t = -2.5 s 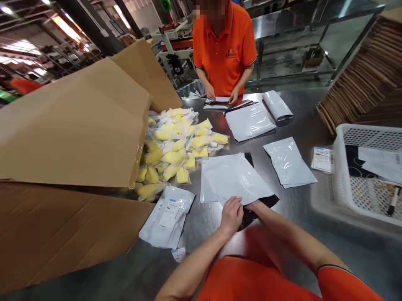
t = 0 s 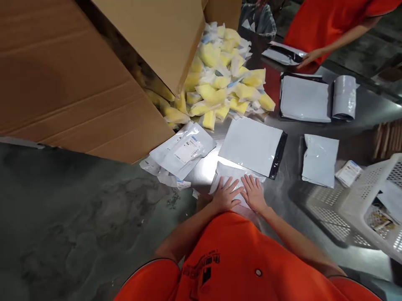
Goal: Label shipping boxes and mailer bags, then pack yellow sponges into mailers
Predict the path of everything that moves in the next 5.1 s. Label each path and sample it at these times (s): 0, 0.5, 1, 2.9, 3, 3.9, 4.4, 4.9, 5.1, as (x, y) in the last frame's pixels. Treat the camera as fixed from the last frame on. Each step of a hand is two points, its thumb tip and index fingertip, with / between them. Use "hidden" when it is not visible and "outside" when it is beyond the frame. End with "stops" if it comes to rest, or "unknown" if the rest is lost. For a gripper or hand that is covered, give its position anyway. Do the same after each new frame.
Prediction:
white poly mailer bag: (237, 187) (243, 191) (243, 190) (244, 193) (245, 194) (236, 190) (241, 179) (237, 182) (256, 190)
left hand: (237, 199)/(241, 188) (222, 174)/(224, 177) unknown
right hand: (240, 190)/(240, 179) (225, 170)/(225, 169) (223, 172)/(224, 174) (227, 169)/(226, 173) (227, 169)/(225, 172) (258, 151)/(258, 153) (285, 175)/(284, 176) (263, 164)/(264, 163) (285, 176)/(283, 177)

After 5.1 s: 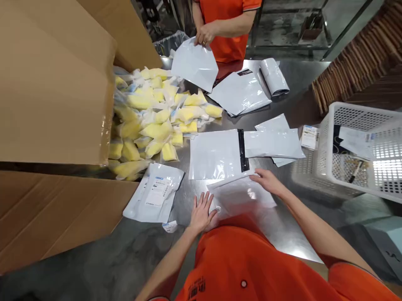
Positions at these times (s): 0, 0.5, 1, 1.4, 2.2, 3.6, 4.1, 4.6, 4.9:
white poly mailer bag: (242, 194) (283, 174) (287, 175) stops
white poly mailer bag: (217, 154) (217, 154) (217, 154) (217, 154) (212, 161) (218, 181) (217, 186) (212, 192) (216, 195)
wrapped yellow sponge: (169, 152) (169, 152) (164, 152) (226, 168) (248, 193) hidden hidden hidden hidden
left hand: (216, 209)/(215, 195) (224, 171)/(223, 168) (170, 151)/(165, 149) (217, 167)/(218, 166) (226, 171)/(229, 172) (205, 209)/(201, 203) (211, 212)/(216, 202) (202, 221)/(201, 204) (197, 225)/(199, 220)
right hand: (251, 174)/(252, 174) (279, 158)/(277, 159) (222, 169)/(225, 175) (229, 165)/(229, 171) (252, 187)/(250, 188) unknown

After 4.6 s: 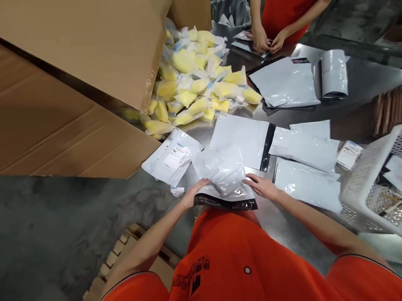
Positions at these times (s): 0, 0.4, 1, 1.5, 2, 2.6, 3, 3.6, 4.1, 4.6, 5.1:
white poly mailer bag: (223, 176) (226, 180) (227, 181) (231, 183) (233, 185) (232, 182) (233, 177) (232, 174) (257, 167) (310, 171) (310, 171)
left hand: (208, 196)/(211, 182) (204, 199)/(206, 195) (217, 193)/(217, 183) (234, 194)/(236, 182) (214, 165)/(218, 170) (227, 175)/(226, 173) (238, 186)/(234, 170) (223, 162)/(222, 152) (219, 161)/(219, 155) (221, 160)/(218, 158) (221, 162)/(219, 160)
right hand: (252, 186)/(242, 182) (255, 198)/(251, 199) (249, 191)/(255, 198) (224, 168)/(227, 166) (219, 167)/(217, 168) (222, 159)/(221, 162) (302, 124)/(296, 127) (248, 176)/(252, 171) (276, 175)/(275, 181) outside unknown

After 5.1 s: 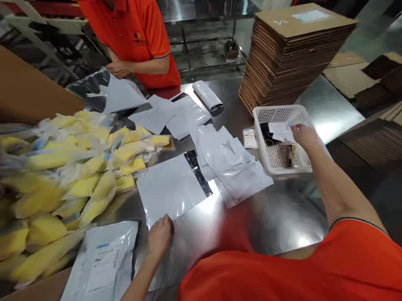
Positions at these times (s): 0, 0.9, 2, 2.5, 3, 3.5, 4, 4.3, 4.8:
white poly mailer bag: (173, 187) (173, 187) (169, 198) (169, 202) (177, 204) (178, 211) (179, 215) (172, 224) (179, 241)
wrapped yellow sponge: (106, 184) (105, 175) (214, 202) (209, 205) hidden hidden hidden hidden hidden
left hand: (165, 222)/(165, 219) (94, 191)/(102, 193) (190, 207)/(191, 213) (187, 207)/(190, 211) (183, 216)/(188, 218) (171, 244)/(176, 225) (164, 263)/(173, 241) (156, 269)/(160, 273) (161, 257)/(159, 249)

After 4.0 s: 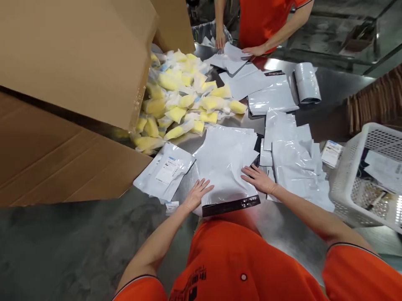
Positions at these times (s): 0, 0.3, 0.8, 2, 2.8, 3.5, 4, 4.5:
white poly mailer bag: (226, 174) (222, 176) (219, 191) (218, 192) (224, 193) (225, 188) (229, 189) hidden
left hand: (202, 196)/(213, 188) (198, 195)/(198, 200) (204, 190)/(204, 185) (204, 175)/(206, 180) (224, 197)/(217, 183) (245, 199)/(249, 187) (213, 184)/(212, 173) (224, 177)/(225, 168)
right hand: (252, 179)/(243, 180) (247, 199)/(246, 200) (242, 196)/(251, 203) (203, 177)/(204, 178) (226, 144)/(226, 150) outside (232, 180)/(234, 173) unknown

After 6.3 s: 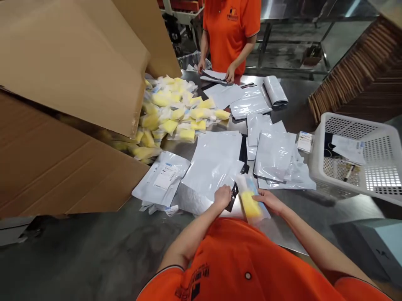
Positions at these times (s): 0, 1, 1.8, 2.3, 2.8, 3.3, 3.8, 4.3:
white poly mailer bag: (210, 177) (204, 177) (217, 170) (218, 177) (215, 185) (218, 189) stops
left hand: (230, 192)/(229, 191) (221, 182)/(223, 185) (211, 196)/(213, 191) (199, 186)/(210, 180) (194, 193)/(189, 202) (210, 195)/(207, 185) (221, 197)/(220, 188) (195, 177)/(202, 184)

